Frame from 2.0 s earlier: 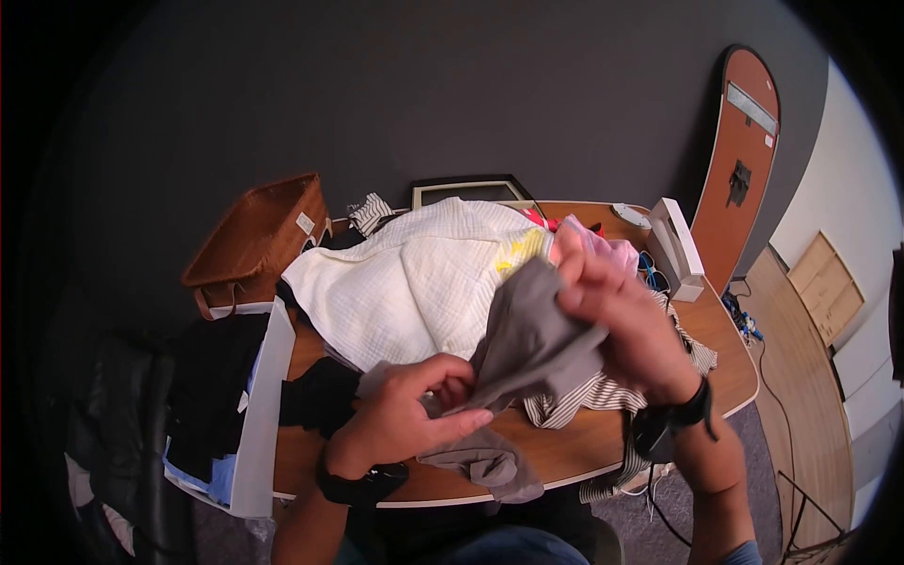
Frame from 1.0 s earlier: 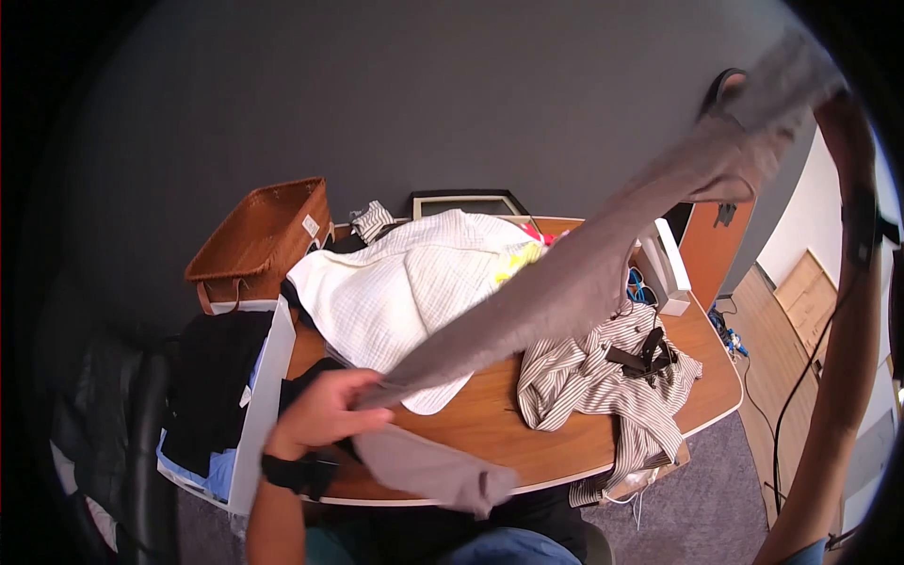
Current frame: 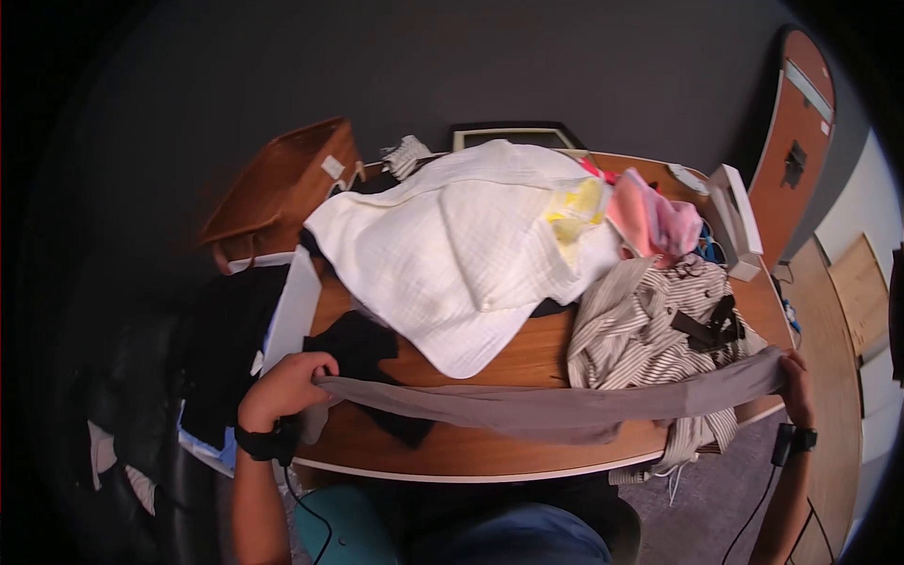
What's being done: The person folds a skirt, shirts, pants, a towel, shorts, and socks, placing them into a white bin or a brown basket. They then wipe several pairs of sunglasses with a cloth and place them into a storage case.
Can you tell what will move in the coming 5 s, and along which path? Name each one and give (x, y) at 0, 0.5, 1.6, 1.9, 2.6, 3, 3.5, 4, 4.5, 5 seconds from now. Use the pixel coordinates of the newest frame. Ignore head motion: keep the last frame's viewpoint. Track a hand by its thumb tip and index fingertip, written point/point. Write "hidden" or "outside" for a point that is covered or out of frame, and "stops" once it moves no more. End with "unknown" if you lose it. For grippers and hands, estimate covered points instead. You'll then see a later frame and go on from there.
grey tights: (551, 410) (553, 396) (584, 405) (588, 403) (595, 396) (584, 411) (599, 415) (621, 408) (620, 405) (621, 393)
left hand: (330, 400)/(332, 377) (304, 374)/(311, 356) (325, 373)/(317, 372) (322, 374)/(318, 368) (279, 347)/(280, 349) (291, 373)/(293, 363) (292, 306)/(301, 301) (374, 402)/(369, 375) (346, 379)/(345, 370) (343, 414)/(346, 402)
right hand: (784, 357)/(779, 361) (812, 365)/(803, 364) (792, 365)/(792, 366) (804, 356)/(799, 351) (806, 346)/(803, 344) (802, 362)/(798, 357) (805, 328)/(795, 326) (762, 403)/(763, 380) (769, 387)/(768, 381) (774, 386)/(769, 380)

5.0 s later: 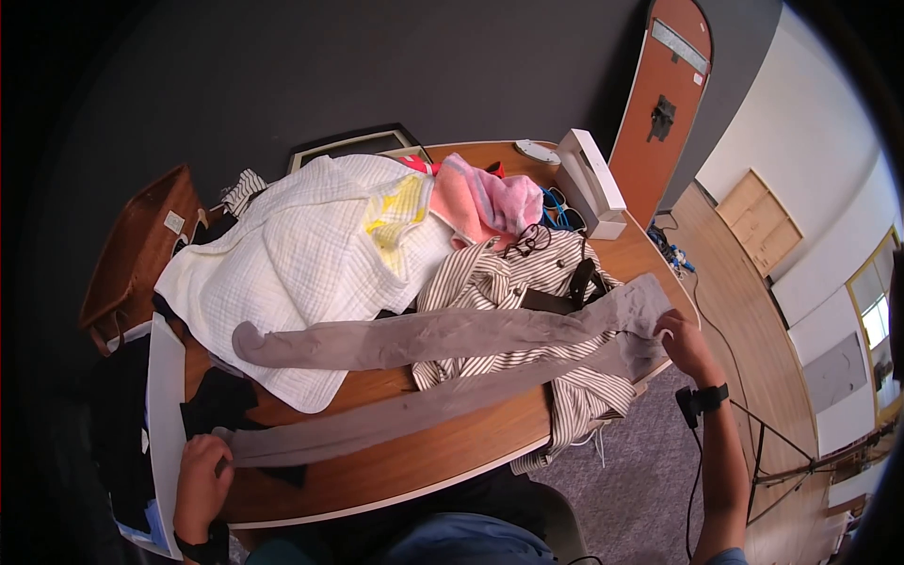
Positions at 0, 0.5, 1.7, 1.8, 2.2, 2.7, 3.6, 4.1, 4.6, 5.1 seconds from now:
grey tights: (473, 394) (416, 415) (482, 348) (486, 346) (486, 389) (461, 414) (480, 408) (481, 407) (494, 408) (485, 398)
left hand: (225, 473)/(222, 461) (226, 476)/(228, 466) (200, 385)/(194, 377) (199, 390)/(192, 382) (205, 453)/(200, 446) (224, 478)/(225, 463) (233, 466)/(221, 455) (230, 466)/(220, 457) (227, 462)/(219, 454) (227, 459)/(216, 445)
right hand: (666, 338)/(659, 333) (530, 387)/(529, 370) (639, 275)/(643, 284) (646, 272)/(651, 280) (680, 326)/(686, 329) (675, 310)/(673, 311) (671, 302)/(675, 298) (674, 311)/(676, 311) (707, 296)/(706, 286) (675, 321)/(678, 299)

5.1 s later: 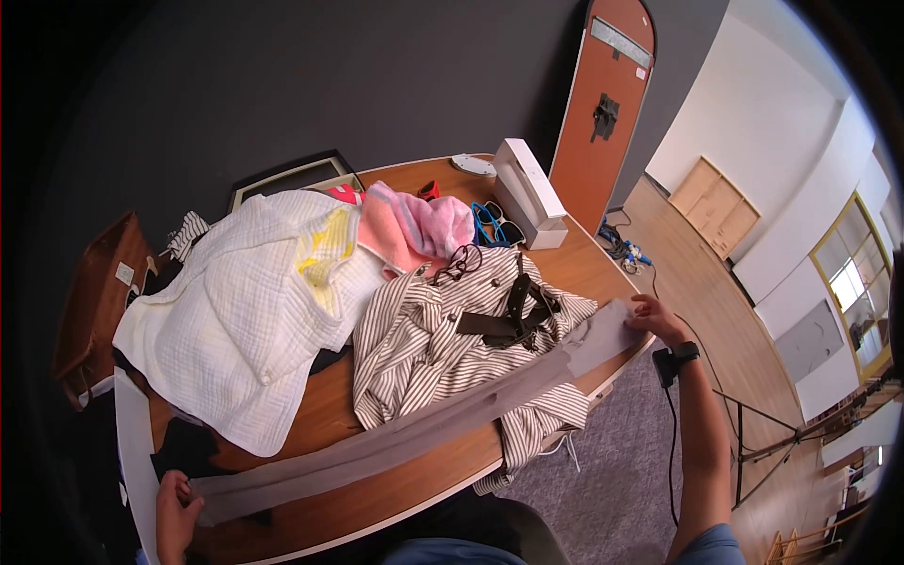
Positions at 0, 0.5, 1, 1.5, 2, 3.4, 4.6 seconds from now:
grey tights: (431, 428) (405, 439) (382, 464) (246, 506) (326, 485) (289, 512) (186, 449)
left hand: (200, 506)/(187, 494) (187, 512)/(179, 500) (225, 511)/(212, 478) (224, 504)/(242, 511) (246, 523)/(240, 507) (258, 523)/(240, 489) (171, 445)/(161, 407)
right hand: (628, 323)/(630, 300) (640, 309)/(630, 288) (695, 214)/(670, 193) (241, 543)/(217, 488) (445, 416)/(469, 401) (331, 489)/(330, 437) (223, 466)/(212, 400)

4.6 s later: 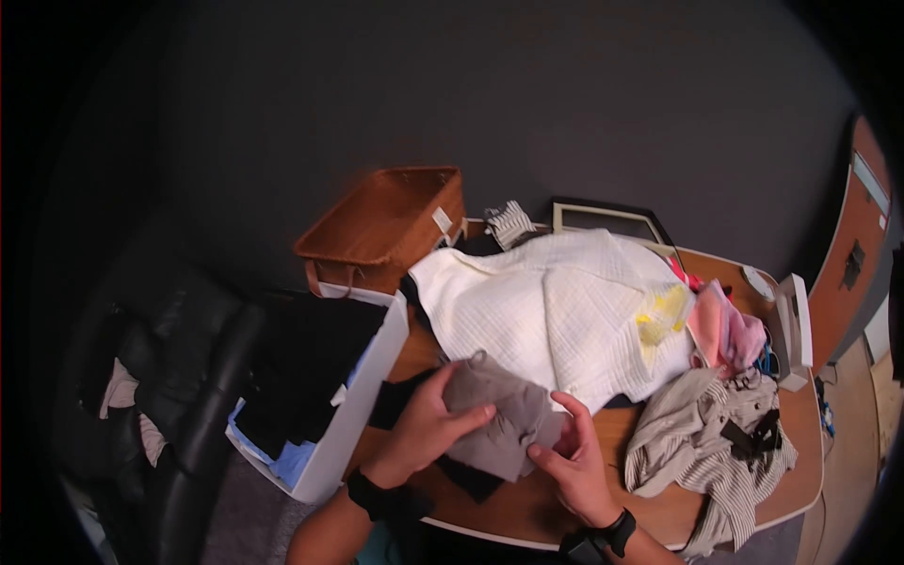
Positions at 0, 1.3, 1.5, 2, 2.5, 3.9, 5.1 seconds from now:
black sock: (469, 477) (469, 477) (458, 464) (503, 478) (494, 498) (494, 498) (523, 485)
black sock: (397, 401) (397, 401) (456, 402) (446, 421) (519, 411) (516, 490) (528, 485)
left hand: (495, 409)/(485, 368) (451, 301)/(453, 298) (436, 403)/(434, 381) (436, 405)/(428, 408) (511, 372)/(534, 387) (404, 474)/(399, 473) (472, 465)/(480, 453)
right hand: (529, 448)/(551, 393) (500, 473)/(497, 441) (481, 487)/(486, 441) (588, 508)/(585, 489) (549, 488)/(539, 433) (632, 475)/(628, 461) (583, 480)/(577, 437)

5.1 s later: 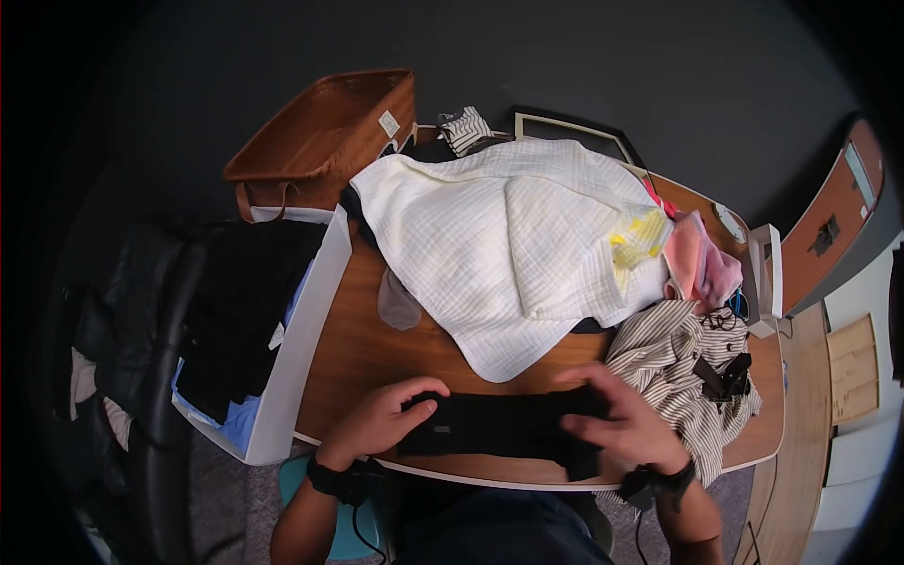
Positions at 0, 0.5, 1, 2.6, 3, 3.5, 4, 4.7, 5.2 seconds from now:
black sock: (497, 431) (467, 431) (480, 434) (300, 193) hidden hidden hidden hidden hidden
black sock: (497, 421) (467, 422) (478, 426) (300, 189) hidden hidden hidden hidden hidden
white muslin towel: (508, 244) (508, 244) (508, 244) (508, 244) (508, 244) (525, 236) (538, 191) outside (759, 152)
left hand: (436, 406)/(442, 390) (438, 421)/(432, 381) (468, 414)/(456, 366) unknown
right hand: (563, 424)/(557, 374) (521, 421)/(534, 380) (504, 416)/(504, 392) unknown

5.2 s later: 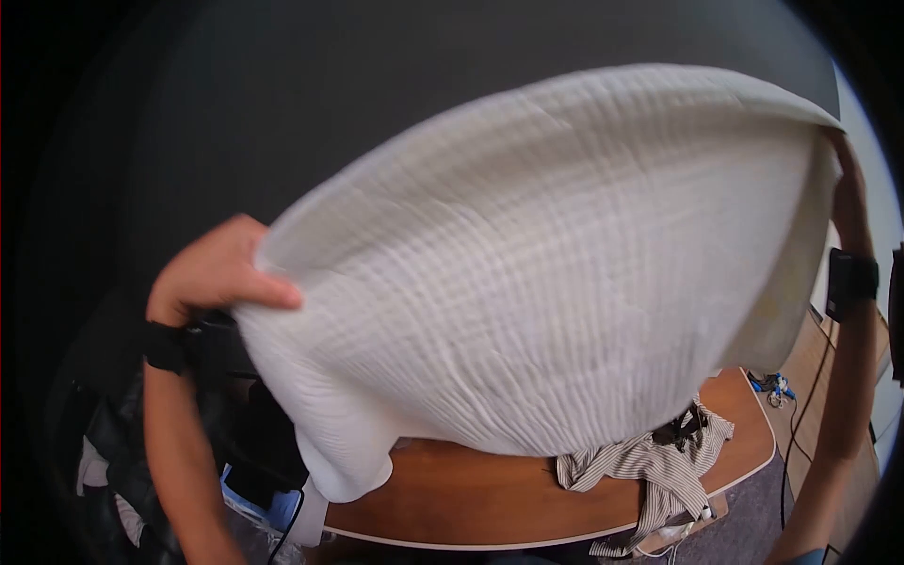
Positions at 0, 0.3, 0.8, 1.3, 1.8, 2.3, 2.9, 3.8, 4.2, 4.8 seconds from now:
white muslin towel: (551, 275) (604, 369) (572, 382) (505, 351) (522, 450) (542, 478) (546, 514) (599, 487) (584, 483) (500, 501)
left hand: (298, 301)/(295, 278) (349, 324)/(355, 329) (302, 339)/(300, 342) (227, 350)/(232, 335) (384, 336)/(377, 330) (361, 445)/(373, 433) (374, 457)/(384, 429) (384, 455)/(375, 442) (409, 451)/(411, 439) (394, 427)/(405, 438)

